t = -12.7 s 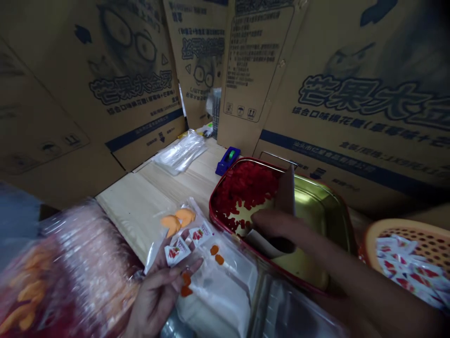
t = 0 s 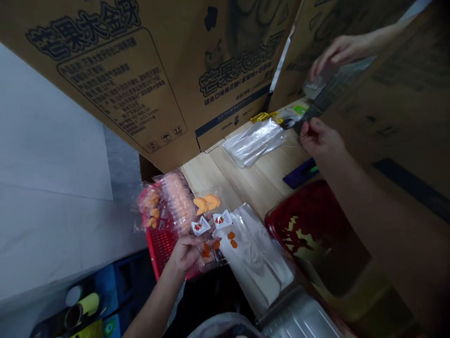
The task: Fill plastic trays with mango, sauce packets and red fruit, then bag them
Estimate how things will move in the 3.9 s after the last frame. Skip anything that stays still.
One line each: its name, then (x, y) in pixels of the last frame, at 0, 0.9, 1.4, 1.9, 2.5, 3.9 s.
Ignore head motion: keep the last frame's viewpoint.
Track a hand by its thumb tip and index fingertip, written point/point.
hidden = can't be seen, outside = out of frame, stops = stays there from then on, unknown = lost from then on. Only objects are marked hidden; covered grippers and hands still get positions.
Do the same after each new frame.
clear plastic tray with mango and sauce packets: (212, 228) (248, 239) (252, 243) (276, 279) (248, 323) (245, 337)
clear plastic tray lid: (299, 319) (299, 319) (299, 319) (299, 319) (299, 319) outside
left hand: (201, 243)/(202, 218) (238, 253)/(237, 222) (243, 258)/(241, 226) (261, 294)/(263, 251) (232, 337)/(239, 291) outside/(240, 309)
right hand: (307, 129)/(299, 137) (376, 305)/(363, 299) (327, 253)/(318, 250) (300, 337)/(284, 319) (313, 320)/(326, 312) outside

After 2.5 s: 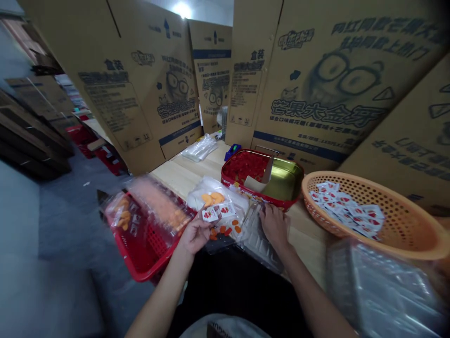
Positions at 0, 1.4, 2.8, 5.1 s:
clear plastic tray with mango and sauce packets: (219, 215) (221, 229) (279, 244) (275, 271)
clear plastic tray lid: (262, 239) (260, 243) (279, 244) (270, 266)
left hand: (209, 226)/(208, 203) (209, 237)/(213, 217) (231, 201)/(229, 194) (235, 234)/(236, 236)
right hand: (261, 210)/(266, 204) (243, 195)/(240, 201) (292, 234)/(288, 230) (291, 260)/(265, 250)

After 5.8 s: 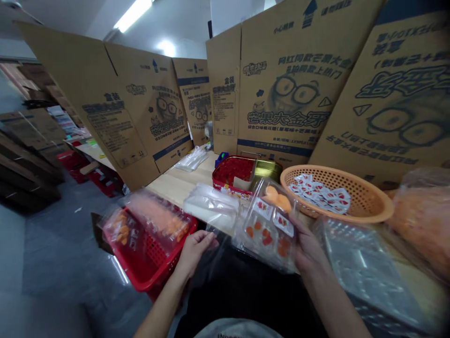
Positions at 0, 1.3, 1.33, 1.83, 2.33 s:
clear plastic tray with mango and sauce packets: (271, 223) (249, 212) (249, 212) (224, 248) (207, 268)
clear plastic tray lid: (271, 223) (249, 212) (249, 212) (224, 248) (207, 268)
clear plastic bag: (225, 261) (227, 265) (227, 266) (221, 256) (206, 281)
left hand: (213, 234)/(215, 238) (216, 242)/(215, 241) (216, 242)/(216, 240) (209, 236)/(209, 234) (195, 237)/(197, 228)
right hand: (283, 213)/(281, 211) (269, 207)/(271, 202) (267, 207)/(269, 202) (235, 230)/(235, 228) (218, 230)/(218, 219)

